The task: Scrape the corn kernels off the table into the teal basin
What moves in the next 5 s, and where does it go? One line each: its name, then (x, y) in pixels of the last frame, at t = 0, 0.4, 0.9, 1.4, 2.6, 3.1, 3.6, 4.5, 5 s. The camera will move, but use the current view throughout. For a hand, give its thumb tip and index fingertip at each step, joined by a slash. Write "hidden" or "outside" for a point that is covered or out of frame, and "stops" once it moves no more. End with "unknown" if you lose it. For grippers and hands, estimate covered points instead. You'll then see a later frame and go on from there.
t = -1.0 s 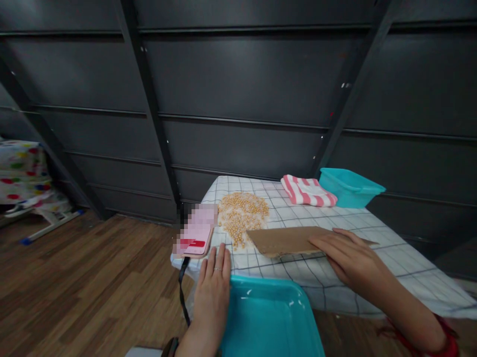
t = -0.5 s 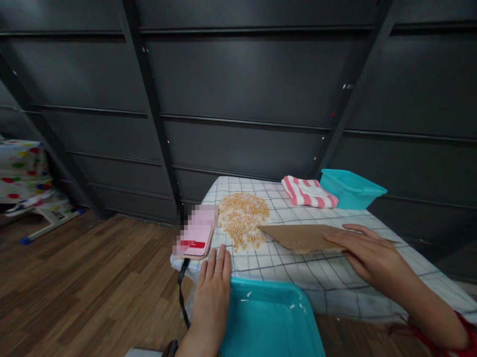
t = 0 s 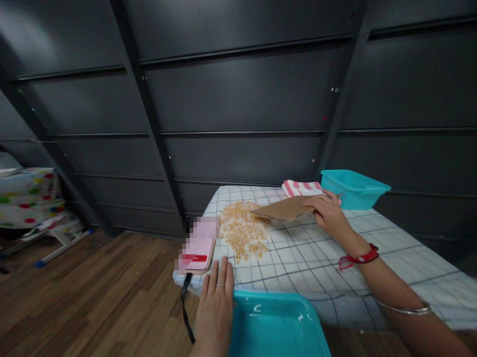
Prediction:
brown cardboard piece: (293, 207) (298, 219) (299, 223) (296, 226) (316, 234) (315, 236) (321, 241) (310, 247) (322, 254)
left hand: (223, 289)/(231, 264) (228, 291)/(233, 264) (226, 291)/(233, 265) (228, 297)/(235, 268) (235, 293)/(234, 269) stops
right hand: (315, 209)/(300, 208) (319, 219)/(307, 219) (319, 222)/(308, 224) (319, 222)/(309, 224) (336, 232)/(327, 234) (335, 233)/(327, 236) (343, 239)/(333, 243) (335, 247)/(318, 248) (350, 254)/(334, 255)

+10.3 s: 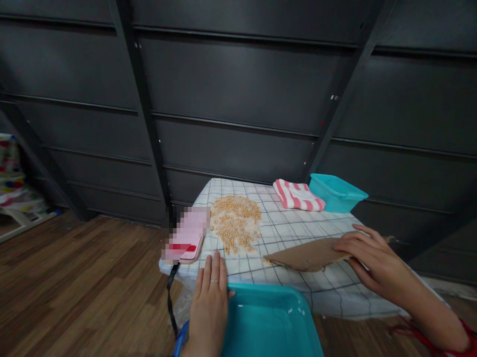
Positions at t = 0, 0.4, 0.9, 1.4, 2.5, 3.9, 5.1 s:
brown cardboard piece: (317, 253) (318, 257) (316, 259) (321, 260) (323, 298) (288, 236) (276, 237)
right hand: (348, 252)/(335, 251) (351, 253)/(337, 255) (349, 257)/(333, 260) (348, 262)/(336, 264) (369, 303)/(345, 309) (304, 236)/(294, 241) (292, 236)/(282, 242)

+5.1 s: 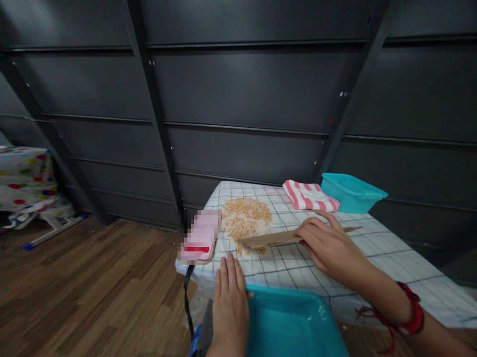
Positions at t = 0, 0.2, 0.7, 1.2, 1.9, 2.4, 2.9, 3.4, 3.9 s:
brown cardboard piece: (291, 237) (293, 240) (301, 246) (309, 247) (316, 257) (319, 260) (323, 267) (311, 245) (323, 283)
right hand: (307, 237)/(297, 243) (309, 238)/(299, 245) (323, 243)/(311, 250) (327, 247)/(317, 254) (336, 254)/(325, 263) (345, 258)/(329, 267) (355, 269)/(336, 278) (335, 249)/(320, 252) (355, 282)/(334, 286)

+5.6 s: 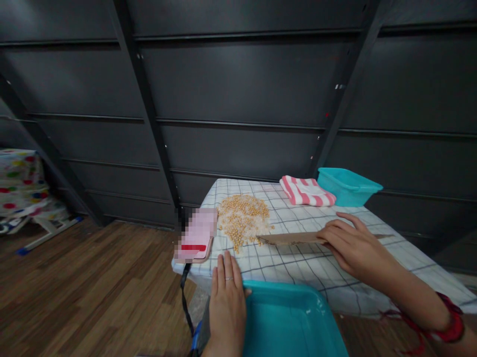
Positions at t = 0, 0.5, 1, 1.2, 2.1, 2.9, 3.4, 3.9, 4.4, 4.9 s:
brown cardboard piece: (312, 238) (318, 238) (326, 252) (326, 252) (331, 292) (350, 294) (352, 288) (300, 246) (301, 240) (329, 235)
right hand: (331, 238)/(319, 243) (338, 241)/(326, 245) (352, 254)/(338, 259) (354, 254)/(339, 257) (373, 291)/(362, 313) (399, 301)/(379, 318) (400, 298)/(378, 306) (317, 264)/(299, 255) (322, 259)/(305, 248) (351, 237)/(338, 239)

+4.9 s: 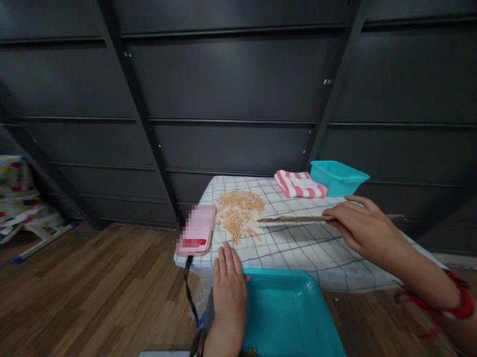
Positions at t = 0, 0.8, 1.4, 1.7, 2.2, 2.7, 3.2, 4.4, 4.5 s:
brown cardboard piece: (317, 219) (303, 225) (304, 233) (307, 240) (312, 259) (327, 231) (316, 214) (325, 226) (325, 229)
right hand: (335, 219)/(324, 222) (321, 225)/(304, 228) (324, 231)/(310, 237) (330, 238)/(315, 246) (345, 257)/(329, 272) (351, 231)/(333, 235) (327, 213)/(316, 216) (343, 226)/(326, 228) (343, 227)/(327, 230)

